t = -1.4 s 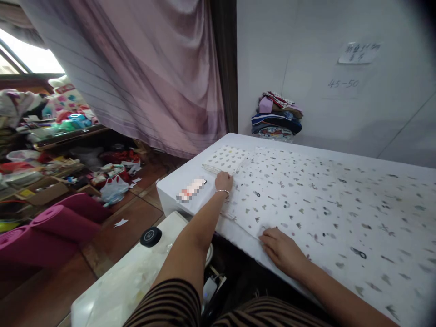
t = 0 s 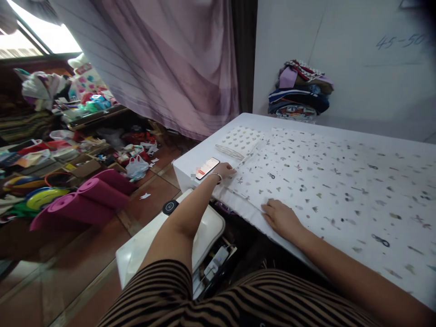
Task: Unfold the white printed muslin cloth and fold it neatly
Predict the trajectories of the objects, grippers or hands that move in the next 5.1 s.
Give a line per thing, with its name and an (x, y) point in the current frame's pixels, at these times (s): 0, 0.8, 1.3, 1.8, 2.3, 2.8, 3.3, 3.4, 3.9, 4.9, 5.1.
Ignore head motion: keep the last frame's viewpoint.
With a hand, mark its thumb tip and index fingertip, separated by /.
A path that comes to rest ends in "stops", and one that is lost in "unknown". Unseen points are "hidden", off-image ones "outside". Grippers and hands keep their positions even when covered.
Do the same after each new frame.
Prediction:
white printed muslin cloth: (344, 193) (340, 190) (334, 191) (333, 190) (354, 196) (353, 182) (334, 163) (332, 159) (329, 156) (324, 154) (325, 158)
left hand: (236, 172)/(232, 170) (235, 172)/(229, 174) (227, 181)/(224, 178) (227, 182)/(223, 183) (222, 181)/(222, 180) (221, 178)/(222, 177) (222, 177)/(222, 176) (222, 178)/(223, 176) (222, 180)/(224, 178) stops
right hand: (265, 214)/(264, 214) (261, 212)/(261, 211) (256, 208)/(256, 208) (261, 209)/(256, 207) (268, 210)/(262, 209) (262, 165)/(258, 166) (256, 152)/(254, 154) (256, 151)/(255, 154) (253, 150)/(252, 151) (249, 156)/(245, 155) (245, 164)/(243, 163)

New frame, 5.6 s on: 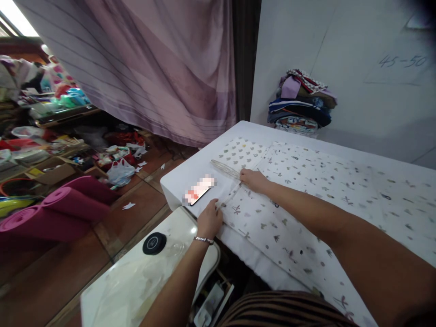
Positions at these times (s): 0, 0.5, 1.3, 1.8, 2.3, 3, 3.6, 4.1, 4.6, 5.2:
white printed muslin cloth: (341, 191) (344, 193) (348, 198) (355, 185) (350, 176) (347, 175) (285, 203) (286, 196) (283, 192) (282, 191)
left hand: (218, 211)/(218, 201) (218, 209)/(221, 206) (241, 181)/(241, 180) (240, 181)/(240, 184) stops
right hand: (243, 181)/(243, 184) (242, 181)/(240, 184) (240, 179)/(238, 179) (270, 156)/(265, 155) (267, 155)/(264, 156) (264, 156)/(261, 157) (264, 157)/(264, 154) (277, 140)/(273, 138) (272, 144)/(270, 142) (274, 142)/(270, 141)

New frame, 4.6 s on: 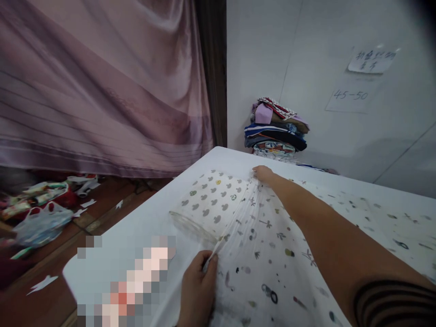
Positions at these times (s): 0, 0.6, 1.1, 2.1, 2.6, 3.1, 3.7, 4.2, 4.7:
white printed muslin cloth: (279, 254) (280, 256) (292, 264) (289, 270) (285, 259) (289, 262) (349, 310) outside outside
left hand: (216, 256)/(217, 258) (216, 257)/(217, 259) (216, 255)/(217, 259) (217, 256)/(218, 260) (215, 256)/(218, 261) (217, 257)/(218, 260) (264, 313)/(260, 293) outside outside
right hand: (255, 176)/(252, 172) (257, 174)/(252, 173) (254, 184)/(251, 186) (257, 184)/(250, 186) (256, 183)/(252, 183) (259, 182)/(257, 184) (296, 187)/(290, 185) (374, 213)/(356, 207) outside/(427, 212)

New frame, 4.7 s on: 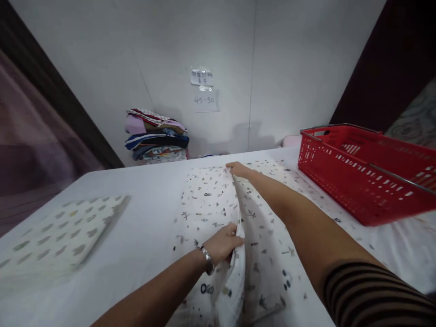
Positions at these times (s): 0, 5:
white printed muslin cloth: (249, 223) (292, 228)
left hand: (244, 243)/(244, 238) (260, 279)/(251, 268)

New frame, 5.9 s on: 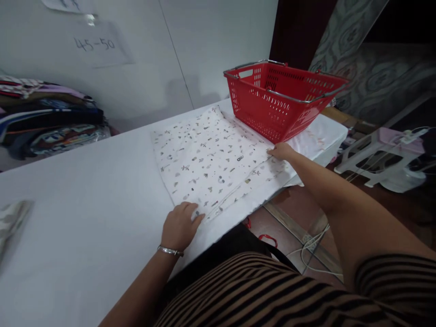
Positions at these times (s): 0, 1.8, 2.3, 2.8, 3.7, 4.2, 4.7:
left hand: (202, 213)/(198, 208) (244, 192)/(235, 183) (251, 179)/(241, 172) (227, 181)/(230, 175) (229, 194)/(232, 189) stops

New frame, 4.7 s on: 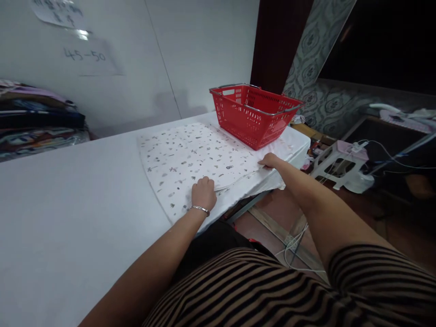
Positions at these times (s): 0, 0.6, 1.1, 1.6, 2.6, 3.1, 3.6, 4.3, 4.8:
white printed muslin cloth: (194, 162) (200, 161) (202, 162) (206, 164) (179, 147) (128, 126) outside (109, 174) (116, 181)
left hand: (210, 190)/(213, 187) (210, 192)/(209, 186) (208, 190)/(211, 184) (182, 212)/(186, 205) (85, 204)/(90, 194) outside unknown

